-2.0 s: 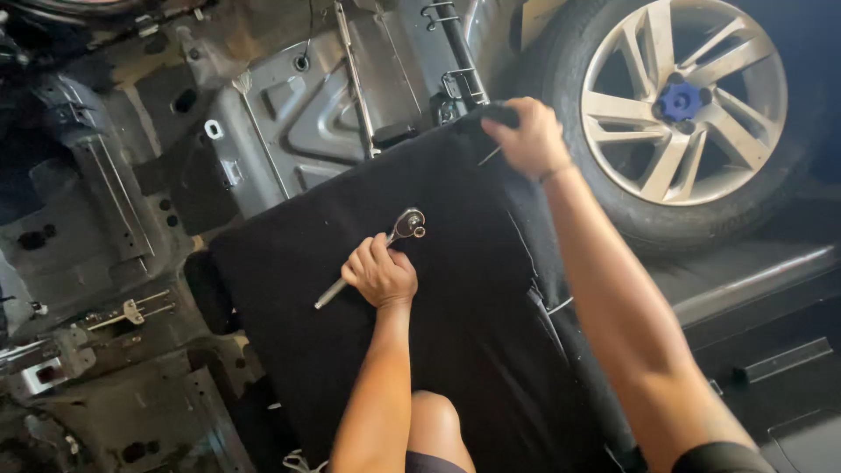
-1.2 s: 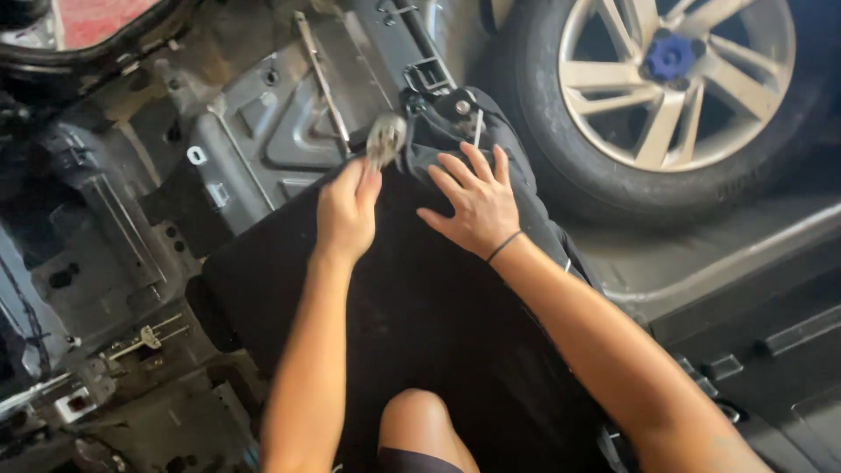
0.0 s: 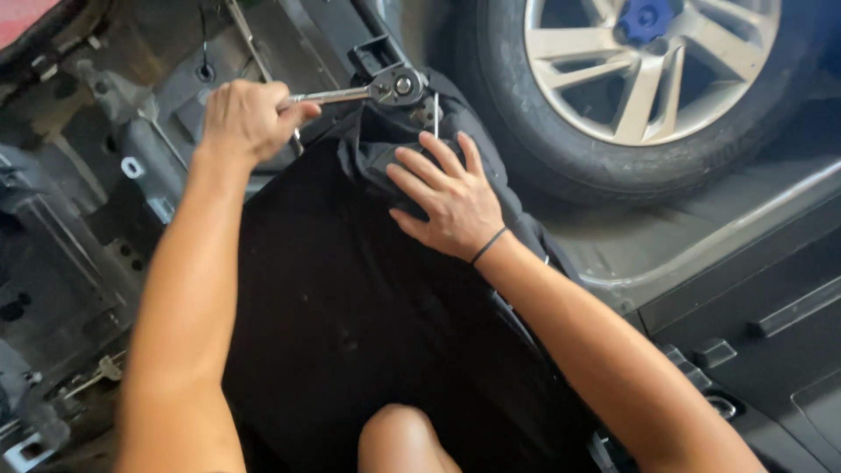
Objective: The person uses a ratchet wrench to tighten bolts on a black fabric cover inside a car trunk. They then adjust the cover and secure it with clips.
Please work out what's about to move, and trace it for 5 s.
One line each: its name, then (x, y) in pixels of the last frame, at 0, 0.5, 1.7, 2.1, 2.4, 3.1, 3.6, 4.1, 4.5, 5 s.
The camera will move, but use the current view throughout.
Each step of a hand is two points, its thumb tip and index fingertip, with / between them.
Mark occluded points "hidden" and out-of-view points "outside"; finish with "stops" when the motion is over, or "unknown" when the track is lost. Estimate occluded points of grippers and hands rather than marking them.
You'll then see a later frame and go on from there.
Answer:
chrome ratchet wrench: (328, 96) (323, 102) (422, 166) (327, 92) (411, 169) (318, 194) (383, 291) stops
black fabric cover: (440, 276) (442, 268) (447, 281) (447, 273) (453, 273) (445, 281) (443, 280) (441, 287) (441, 284) (453, 289)
left hand: (323, 105)/(275, 121) (323, 106)/(280, 121) (433, 224)/(434, 226) (333, 86)/(325, 94) (414, 185)/(401, 162) (319, 195)/(317, 198) (418, 79)/(411, 80) (417, 94)/(411, 106) (414, 99)/(409, 106) (396, 249)/(368, 251)
right hand: (393, 211)/(388, 171) (396, 207)/(386, 168) (405, 182)/(449, 99) (410, 179)/(451, 97) (416, 179)/(449, 96) (410, 174)/(447, 94) (412, 173)/(449, 99) (402, 179)/(439, 104) (404, 173)/(442, 104) (408, 171)/(445, 111)

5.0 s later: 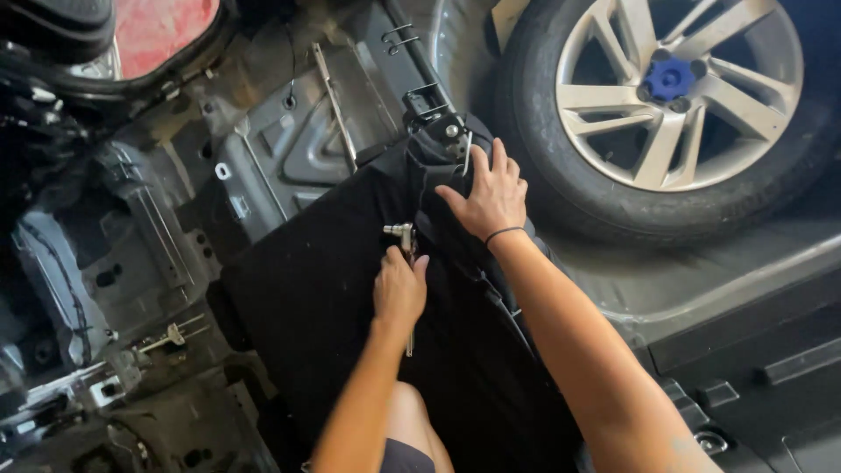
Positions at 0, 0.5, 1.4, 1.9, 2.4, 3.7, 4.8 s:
chrome ratchet wrench: (407, 286) (372, 152) (399, 136) (386, 135) (399, 172) (431, 195) (394, 240)
left hand: (422, 257)/(399, 257) (418, 133)/(405, 157) (447, 122)/(426, 140) (440, 122)/(426, 125) (403, 179)/(397, 151) (431, 217)/(427, 203) (409, 236)/(407, 236)
right hand: (439, 193)/(474, 147) (439, 195)/(463, 161) (439, 192)/(465, 159) (441, 196)/(461, 162) (444, 185)/(467, 167) (442, 186)/(463, 154) (445, 184)/(466, 163)

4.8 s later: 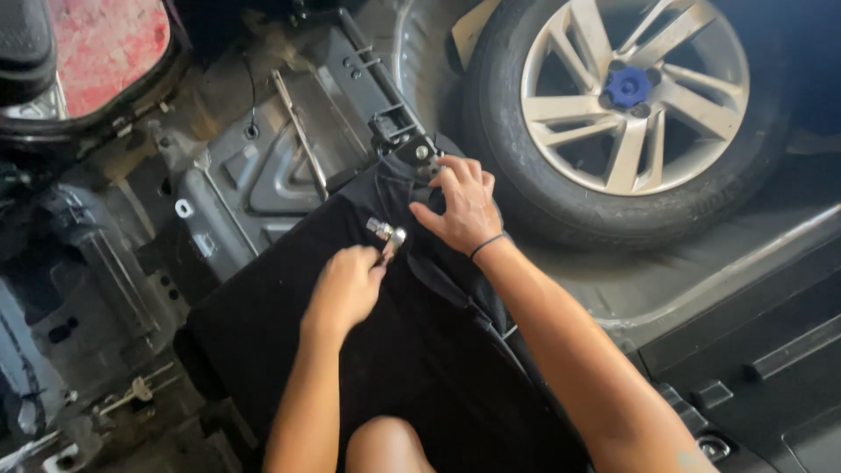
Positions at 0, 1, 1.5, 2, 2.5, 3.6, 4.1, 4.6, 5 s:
chrome ratchet wrench: (365, 273) (367, 304) stops
left hand: (382, 267)/(380, 266) (423, 155)/(415, 164) (424, 148)/(413, 152) (428, 152)/(421, 156) (427, 153)/(418, 151) (419, 154)/(414, 144) (420, 149)/(413, 156) (425, 141)/(419, 155) (426, 146)/(421, 150)
right hand: (414, 210)/(435, 187) (410, 213)/(445, 163) (410, 214)/(458, 165) stops

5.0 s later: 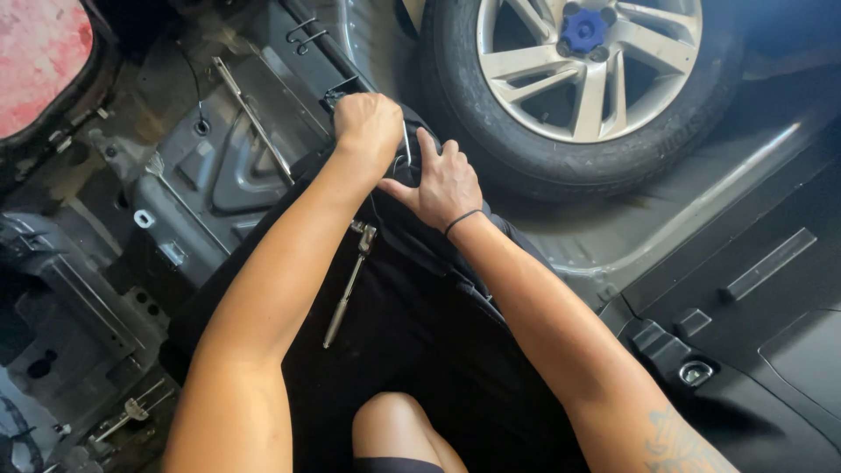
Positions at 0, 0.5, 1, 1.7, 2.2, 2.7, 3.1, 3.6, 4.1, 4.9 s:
right hand: (379, 184)/(422, 130) (383, 186)/(424, 131) (382, 186)/(423, 132) (384, 185)/(424, 131) (381, 188)/(407, 135) stops

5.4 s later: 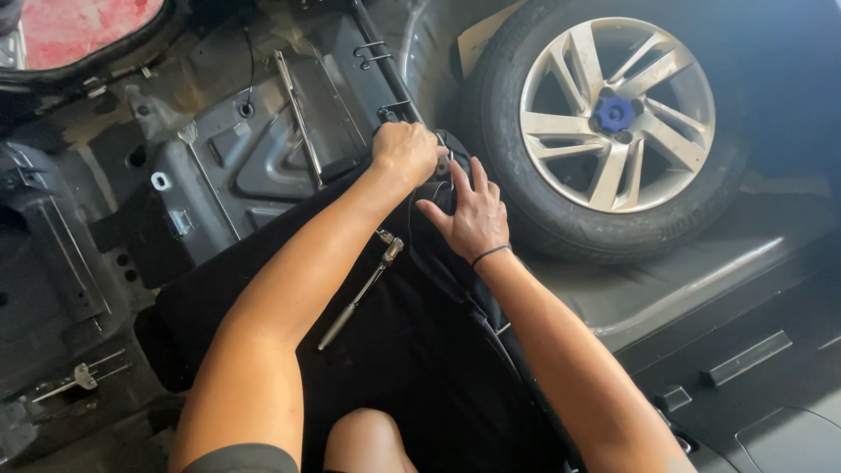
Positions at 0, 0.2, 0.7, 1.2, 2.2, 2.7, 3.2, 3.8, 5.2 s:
chrome ratchet wrench: (361, 292) (361, 292) (361, 292) (361, 292) (361, 292) (361, 292) (361, 292) (366, 286) (352, 413)
black fabric cover: (442, 313) (441, 311) (439, 311) (439, 312) (442, 312) (444, 316) (453, 315) (446, 324) (441, 468)
left hand: (438, 148)/(421, 152) (437, 139)/(433, 141) (436, 139)/(427, 137) (439, 141)/(425, 146) (442, 137)/(425, 148) (445, 150)/(438, 144) (457, 225)/(463, 194) (347, 321)/(338, 305) (350, 462)/(346, 454)
right hand: (420, 205)/(453, 164) (420, 204)/(452, 163) (420, 204)/(452, 164) (421, 205)/(452, 164) (421, 206)/(454, 164) (423, 207)/(455, 165) (450, 211)/(449, 180) (444, 194)/(441, 178) (501, 406)/(491, 406)

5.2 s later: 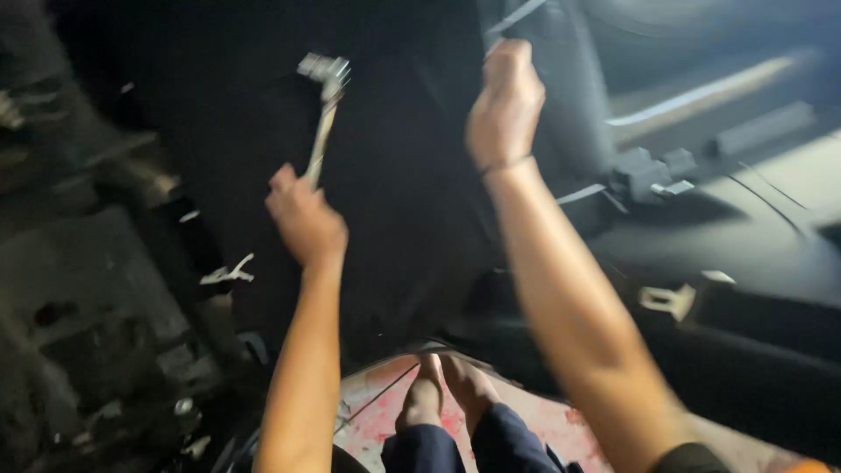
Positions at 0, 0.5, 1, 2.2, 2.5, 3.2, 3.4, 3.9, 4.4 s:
chrome ratchet wrench: (321, 142) (313, 154) (314, 152) (558, 176) (569, 161) (562, 158) (557, 161) (557, 166) (555, 168)
black fabric cover: (420, 158) (437, 141) (430, 144) (410, 75) (418, 64) (422, 63) (417, 65) (415, 93) (440, 126)
left hand: (315, 194)/(311, 182) (309, 197)/(299, 189) (310, 196)/(298, 189) (547, 177)/(504, 178) (567, 169)/(522, 154) (555, 170)/(537, 143) (554, 174)/(523, 148) (571, 181)/(521, 153) (577, 187)/(522, 154)
right hand: (502, 70)/(490, 67) (593, 203)/(598, 181) (601, 204)/(614, 207) (512, 223)/(530, 197) (512, 233)/(535, 196) (517, 251)/(538, 197) (517, 254)/(536, 201) (518, 236)/(535, 200) (534, 245)/(553, 203)

